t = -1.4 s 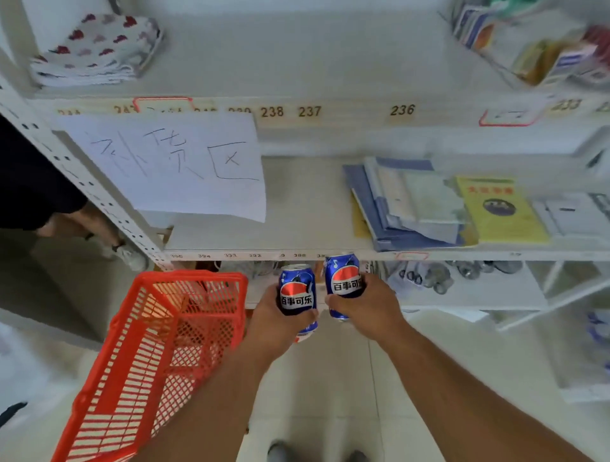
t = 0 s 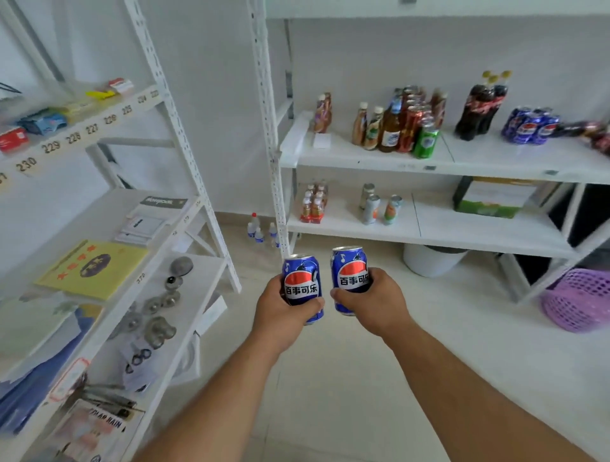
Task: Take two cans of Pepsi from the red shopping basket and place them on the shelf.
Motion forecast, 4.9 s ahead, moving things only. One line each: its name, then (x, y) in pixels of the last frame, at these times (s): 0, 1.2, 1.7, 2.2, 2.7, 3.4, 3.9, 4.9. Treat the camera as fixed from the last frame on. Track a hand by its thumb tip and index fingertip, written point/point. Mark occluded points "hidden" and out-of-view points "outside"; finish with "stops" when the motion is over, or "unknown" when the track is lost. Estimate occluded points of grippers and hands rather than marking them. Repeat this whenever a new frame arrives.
blue Pepsi can: (301, 288) (488, 197) (554, 173) (577, 150) (560, 133) (554, 129) (546, 136) (535, 145)
blue Pepsi can: (350, 278) (544, 202) outside outside (602, 133) (588, 125) (575, 130) (567, 142)
left hand: (324, 301)/(303, 276) (501, 216)/(488, 194) (567, 188)/(548, 171) (587, 165)/(573, 149) (570, 145)/(555, 131) (563, 140)/(548, 129) (553, 149)/(540, 135) (540, 160)/(526, 144)
right hand: (331, 291)/(349, 275) (514, 212)/(537, 206) (582, 183)/(600, 179) (598, 163)/outside (580, 144)/(592, 142) (569, 136)/(577, 133) (557, 144)/(567, 137) (558, 158)/(563, 149)

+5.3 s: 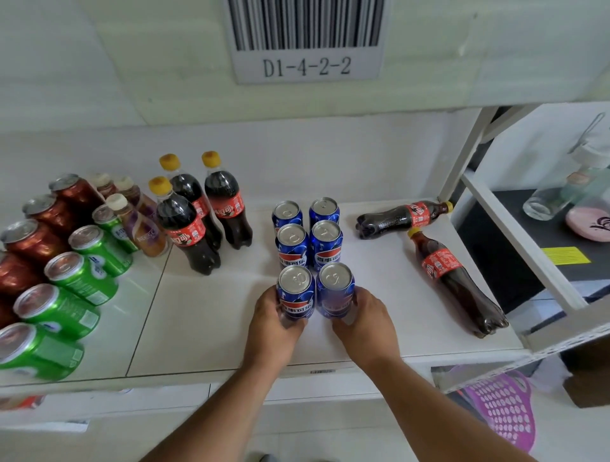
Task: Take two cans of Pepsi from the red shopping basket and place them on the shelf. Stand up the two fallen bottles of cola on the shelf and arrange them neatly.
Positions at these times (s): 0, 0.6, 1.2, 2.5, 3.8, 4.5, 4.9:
blue Pepsi can: (296, 293) (295, 281) stops
blue Pepsi can: (335, 291) (333, 278) stops
left hand: (309, 319)/(290, 285) (311, 305)/(290, 272) (289, 307)/(272, 272) (272, 238)/(265, 237) (449, 271)/(423, 229) (400, 231)/(391, 211) (385, 237)/(386, 214)
right hand: (333, 310)/(342, 290) (330, 299)/(338, 281) (342, 298)/(357, 267) (352, 227)/(355, 226) (492, 311)/(506, 304) (453, 298)/(466, 279) (468, 306)/(481, 296)

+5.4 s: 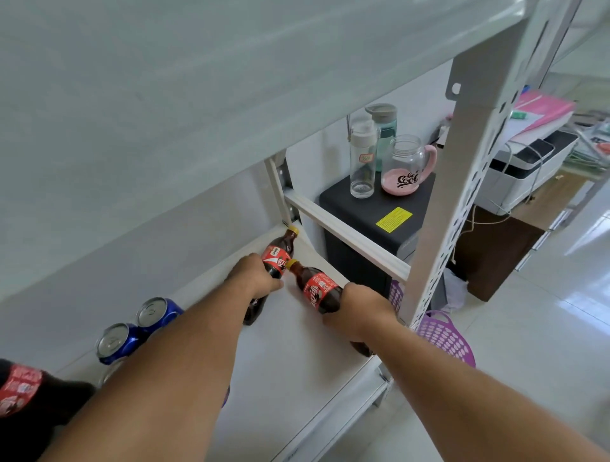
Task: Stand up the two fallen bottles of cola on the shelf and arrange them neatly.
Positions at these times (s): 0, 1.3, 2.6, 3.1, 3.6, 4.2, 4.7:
yellow-capped cola bottle: (269, 271) outside outside outside outside outside outside
yellow-capped cola bottle: (329, 301) (256, 423) outside (41, 458) (53, 428) (42, 407) (39, 406)
left hand: (284, 284)/(261, 268) outside outside outside outside outside outside
right hand: (326, 314)/(343, 298) outside/(255, 433) outside outside/(39, 454) outside/(74, 444) outside/(57, 426) outside/(59, 427)

